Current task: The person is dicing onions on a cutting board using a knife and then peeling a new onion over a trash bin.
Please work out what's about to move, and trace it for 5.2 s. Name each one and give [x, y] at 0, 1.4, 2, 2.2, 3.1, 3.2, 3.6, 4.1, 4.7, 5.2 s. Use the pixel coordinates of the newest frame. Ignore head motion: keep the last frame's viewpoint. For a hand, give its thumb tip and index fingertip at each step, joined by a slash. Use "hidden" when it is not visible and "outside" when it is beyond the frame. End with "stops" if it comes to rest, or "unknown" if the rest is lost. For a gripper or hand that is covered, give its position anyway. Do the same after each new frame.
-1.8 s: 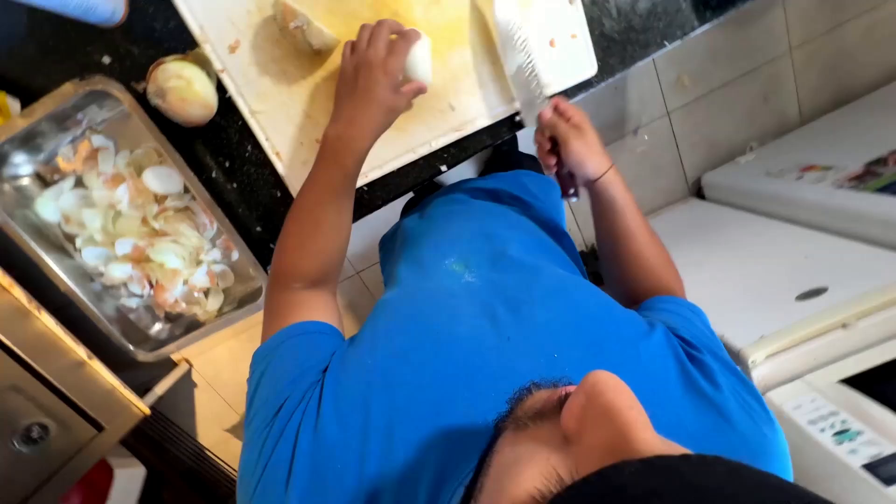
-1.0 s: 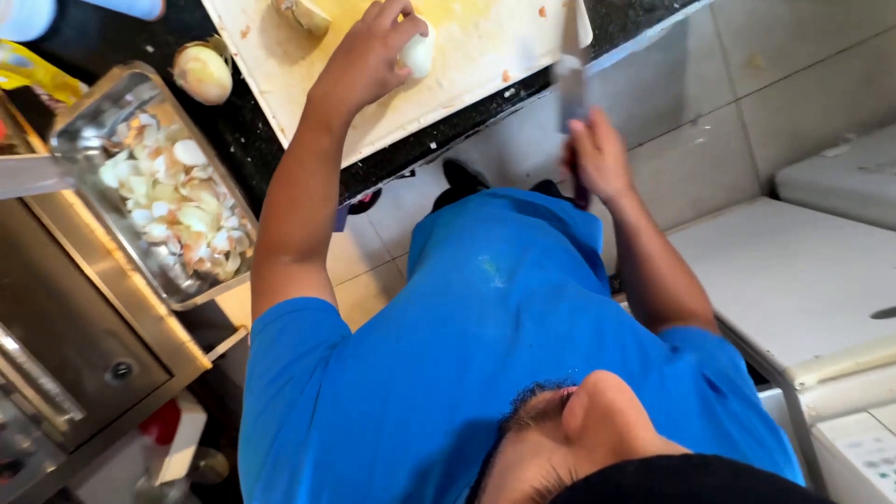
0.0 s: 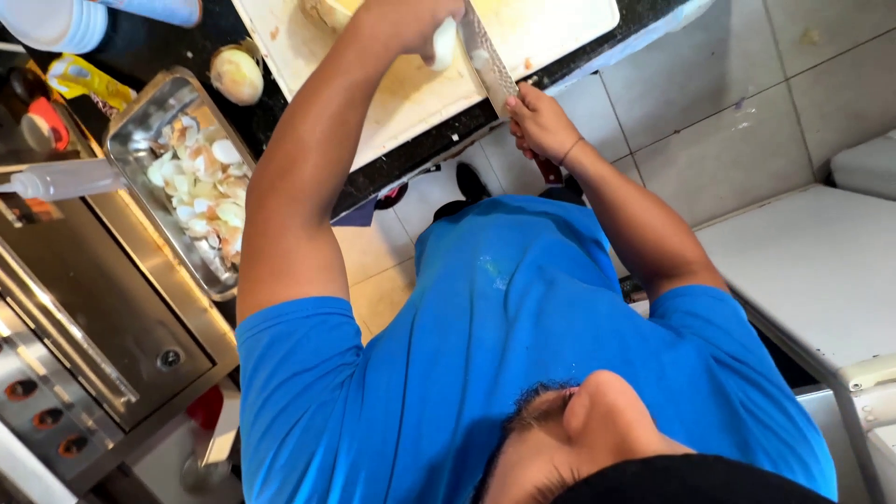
chef's knife with dark red handle: [494, 78] [461, 14] [455, 30] [458, 51] [441, 79] [440, 83] [495, 133] [475, 56] [462, 64] [455, 49]
peeled white onion half: [441, 42] [430, 28] [426, 19] [426, 17] [424, 20] [422, 19] [424, 35] [429, 29] [428, 29] [431, 16]
left hand: [421, 60]/[450, 23] [424, 53]/[438, 2] [432, 44]/outside [431, 40]/outside [428, 46]/outside [429, 46]/outside [421, 53]/[428, 7] [416, 49]/[443, 9] [425, 50]/[435, 2] [434, 34]/[417, 16]
right hand: [507, 94]/[523, 108] [466, 21]/[474, 44] [460, 42]/[462, 65] [459, 62]/[462, 86] [441, 85]/[444, 110] [441, 96]/[444, 122] [498, 144]/[496, 162] [475, 63]/[479, 85] [462, 68]/[459, 91] [452, 42]/[455, 65]

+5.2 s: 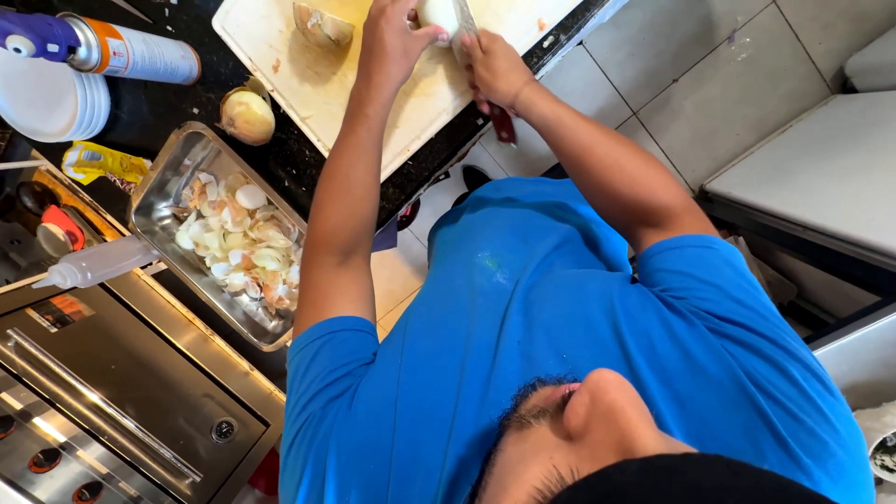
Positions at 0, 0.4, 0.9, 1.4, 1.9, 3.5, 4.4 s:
chef's knife with dark red handle: [469, 42] [463, 33] [467, 83] [487, 30] [474, 20] [452, 102] [508, 3]
left hand: [443, 34]/[424, 21] [445, 32]/[427, 16] [442, 36]/outside [424, 28]/[411, 15] [429, 31]/[408, 21] [431, 32]/outside [439, 28]/outside
right hand: [465, 36]/[471, 58] [454, 29]/[459, 54] [473, 92]/[485, 111] [489, 28]/[494, 48] [474, 16]/[481, 37] [459, 118]/[469, 138] [572, 12]/[569, 10]

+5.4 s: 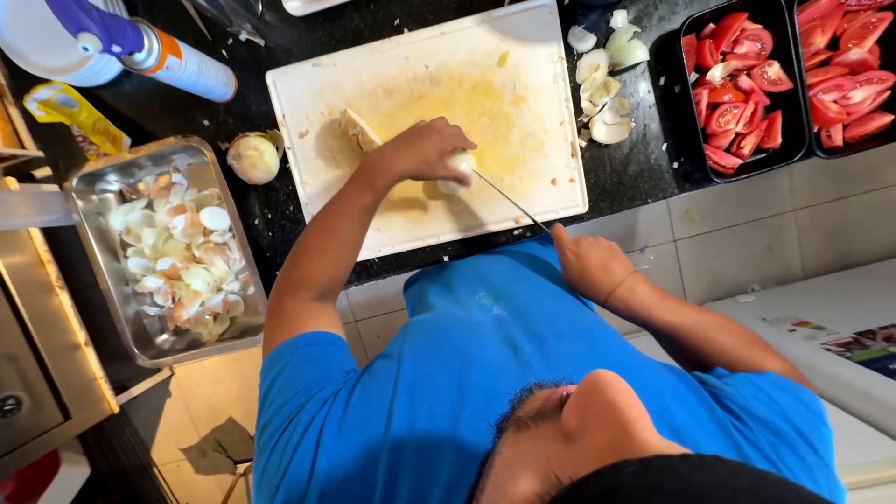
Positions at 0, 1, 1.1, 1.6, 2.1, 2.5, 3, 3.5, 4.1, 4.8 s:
chef's knife with dark red handle: [524, 211] [507, 206] [521, 216] [499, 206] [502, 215] [516, 223] [500, 217] [505, 165] [490, 173] [485, 163]
peeled white onion half: [455, 169] [455, 169] [455, 169] [456, 169] [453, 167] [454, 168] [458, 167] [472, 162] stops
left hand: [466, 183]/[467, 157] [460, 179]/[464, 155] [460, 179]/[465, 155] [456, 186]/[466, 158] [446, 179]/[464, 157] [445, 188]/[464, 157] [447, 188]/[467, 154] [486, 182]/[462, 143] [470, 181]/[472, 154] [469, 179]/[467, 155]
right hand: [569, 249]/[564, 242] [547, 244]/[545, 241] [559, 251]/[557, 248] [535, 242]/[533, 237] [536, 248]/[538, 241] [553, 261]/[556, 260] [549, 256]/[537, 240] [519, 203]/[526, 192] [507, 222]/[513, 197] [498, 204]/[506, 187]

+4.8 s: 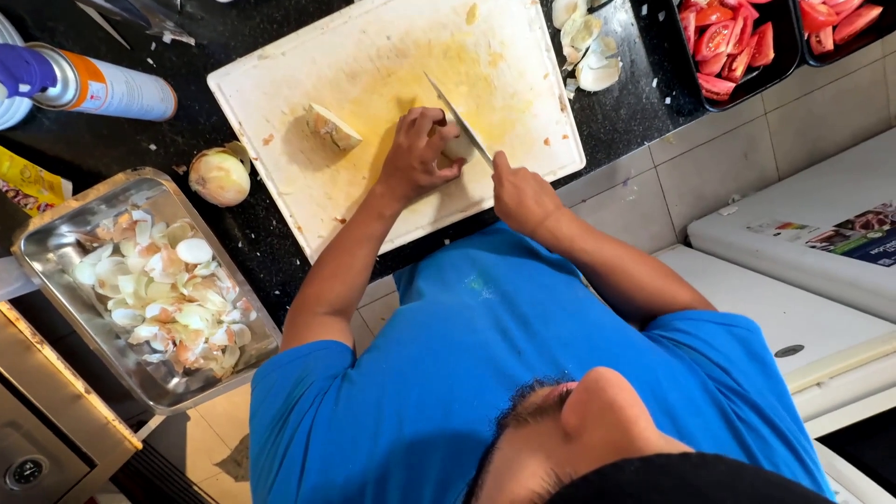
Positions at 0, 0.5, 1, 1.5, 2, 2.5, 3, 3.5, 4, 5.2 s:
chef's knife with dark red handle: [473, 137] [474, 141] [458, 127] [471, 144] [474, 129] [470, 147] [470, 125] [460, 142] [457, 133] [495, 127]
peeled white onion half: [455, 144] [455, 145] [452, 144] [451, 147] [449, 148] [451, 149] [449, 147] [448, 154] [456, 149] [411, 167]
left hand: [460, 159]/[455, 134] [460, 158]/[452, 137] [459, 160]/[455, 136] [460, 158]/[452, 138] [460, 158]/[451, 139] [461, 156]/[450, 139] [459, 155]/[449, 140] [460, 155]/[447, 143] [469, 158]/[461, 137] [432, 174]/[413, 149]
right hand: [495, 179]/[499, 159] [501, 181]/[502, 159] [482, 174]/[486, 148] [499, 187]/[502, 167] [485, 155]/[493, 146] [496, 188]/[499, 163] [481, 154]/[491, 147] [489, 184]/[493, 163] [482, 172]/[488, 155] [526, 163]/[523, 139]

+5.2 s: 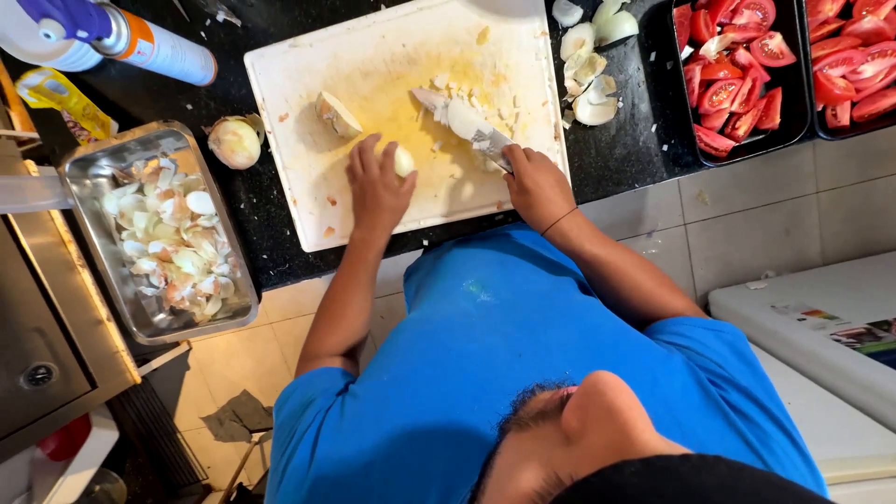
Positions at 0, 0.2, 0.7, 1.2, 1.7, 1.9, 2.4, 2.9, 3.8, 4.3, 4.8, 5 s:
chef's knife with dark red handle: [483, 137] [492, 140] [564, 144] [507, 142] [486, 150] [472, 155] [436, 136] [421, 120] [410, 139] [419, 142] [433, 148] [459, 153]
left hand: [420, 171]/[403, 143] [490, 182]/[495, 124] [432, 102]/[433, 72] [436, 123]/[434, 92] [425, 137]/[415, 113] [413, 138]/[398, 112] [418, 135]/[409, 130] [409, 135]/[406, 134] [396, 164]/[389, 156] [407, 142]/[397, 132] [405, 145]/[400, 144] [410, 138]/[404, 129]
right hand: [507, 177]/[507, 153] [515, 179]/[516, 153] [582, 196]/[577, 169] [524, 185]/[522, 161] [509, 195]/[506, 172] [490, 196]/[489, 175] [455, 178]/[453, 156] [447, 168]/[444, 149] [426, 174]/[434, 168] [440, 174]/[447, 172] [461, 186]/[463, 177] [481, 198]/[490, 196]

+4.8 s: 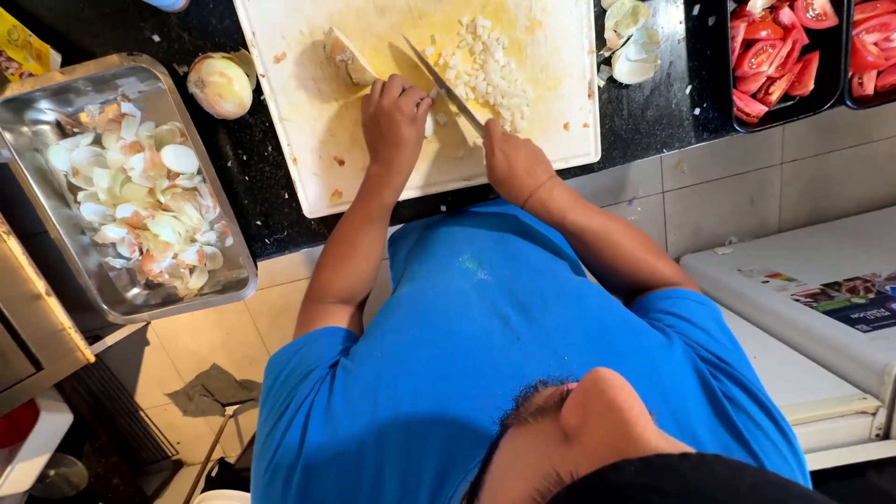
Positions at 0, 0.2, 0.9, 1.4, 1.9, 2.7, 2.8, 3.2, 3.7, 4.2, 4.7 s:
chef's knife with dark red handle: [461, 106] [490, 113] [499, 107] [535, 114] [515, 130] [461, 169] [453, 174] [444, 175] [444, 169] [470, 189] [494, 191]
peeled white onion half: [424, 112] [431, 102] [433, 127] [412, 117] [414, 124] [396, 151] [399, 152] [398, 147] [405, 145] [402, 144] [403, 152]
left hand: [428, 102]/[423, 101] [436, 94]/[429, 83] [445, 118]/[443, 113] [473, 103]/[496, 71] [420, 138]/[404, 114] [405, 160]/[413, 114] [403, 153]/[412, 131] [403, 136]/[394, 142] [406, 144]/[405, 137] [400, 146]/[408, 122] [392, 163]/[383, 136]
right hand: [490, 150]/[491, 140] [512, 163]/[522, 162] [530, 146]/[536, 144] [558, 137]/[557, 153] [546, 179]/[540, 153] [503, 204]/[498, 183] [492, 212]/[489, 191] [484, 216]/[481, 213] [480, 203]/[470, 186] [486, 210]/[498, 213] [517, 208]/[529, 208]

